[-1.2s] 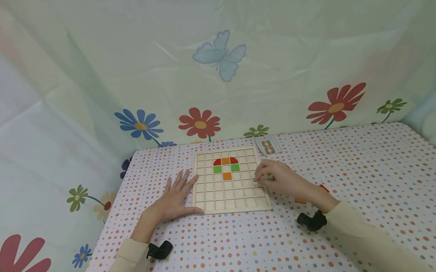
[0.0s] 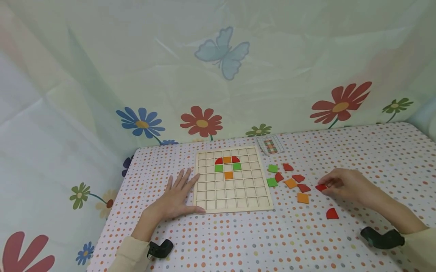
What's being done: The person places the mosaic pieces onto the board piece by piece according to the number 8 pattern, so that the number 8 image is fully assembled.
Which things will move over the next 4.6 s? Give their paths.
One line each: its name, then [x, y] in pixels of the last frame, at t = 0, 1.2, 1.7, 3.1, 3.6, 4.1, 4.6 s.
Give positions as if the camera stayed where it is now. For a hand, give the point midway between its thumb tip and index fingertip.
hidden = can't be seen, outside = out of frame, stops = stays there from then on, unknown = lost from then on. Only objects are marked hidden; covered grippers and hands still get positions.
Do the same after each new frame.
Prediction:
red quarter-circle tile: [321, 187] [241, 181] [218, 175] stops
right hand: [332, 188] [249, 185] [225, 175] [227, 177] [245, 174] [298, 197] [335, 212]

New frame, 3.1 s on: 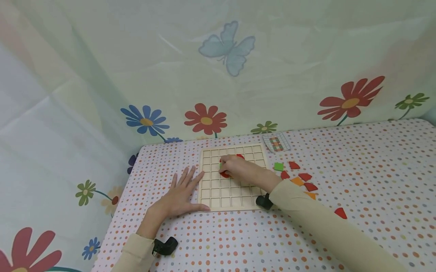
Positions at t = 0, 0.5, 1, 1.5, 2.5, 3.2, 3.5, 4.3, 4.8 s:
red quarter-circle tile: [341, 213] [341, 213] [341, 213] [338, 209] [339, 211] [276, 176] [256, 171] [242, 172] [242, 173]
right hand: [232, 176] [250, 173] [305, 196] [344, 212] [343, 213] [281, 185] [263, 176] [251, 171] [251, 172]

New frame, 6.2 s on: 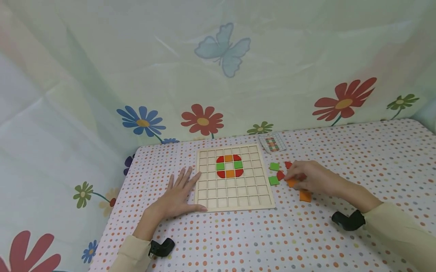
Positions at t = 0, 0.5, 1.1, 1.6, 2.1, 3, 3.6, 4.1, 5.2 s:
orange square tile: [292, 183] [293, 182] [277, 175] [235, 175] [231, 182] stops
right hand: [298, 187] [299, 185] [282, 176] [242, 176] [237, 183] [237, 182] [250, 183] [289, 182] [288, 177]

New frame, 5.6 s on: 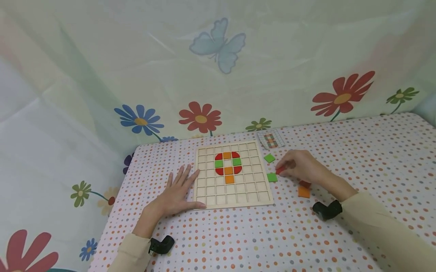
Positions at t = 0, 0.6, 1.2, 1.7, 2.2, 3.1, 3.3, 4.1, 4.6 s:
red quarter-circle tile: [280, 170] [260, 164] [219, 180] stops
right hand: [288, 173] [266, 167] [227, 180] [227, 181] [228, 184] [289, 183] [313, 187] [313, 185] [318, 188]

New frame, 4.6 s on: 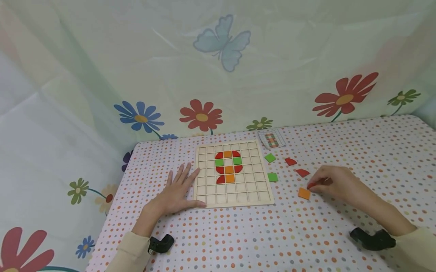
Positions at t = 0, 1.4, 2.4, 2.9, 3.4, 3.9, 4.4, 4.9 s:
red quarter-circle tile: [311, 185] [239, 176] stops
right hand: [319, 189] [247, 174] [247, 177] [256, 176] [300, 192] [311, 195] [311, 195] [288, 182]

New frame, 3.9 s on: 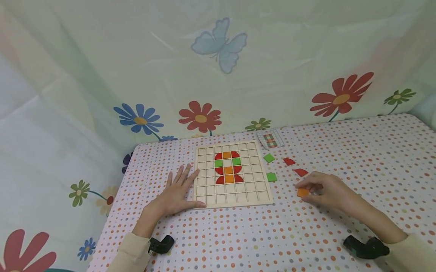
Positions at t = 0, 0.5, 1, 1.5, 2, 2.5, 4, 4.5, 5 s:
green square tile: [272, 177] [272, 177] [272, 177] [272, 178] [265, 173] [221, 185] [220, 189] stops
right hand: [309, 194] [309, 194] [287, 181] [279, 179] [270, 177] [229, 184] [238, 185] [274, 161] [275, 160]

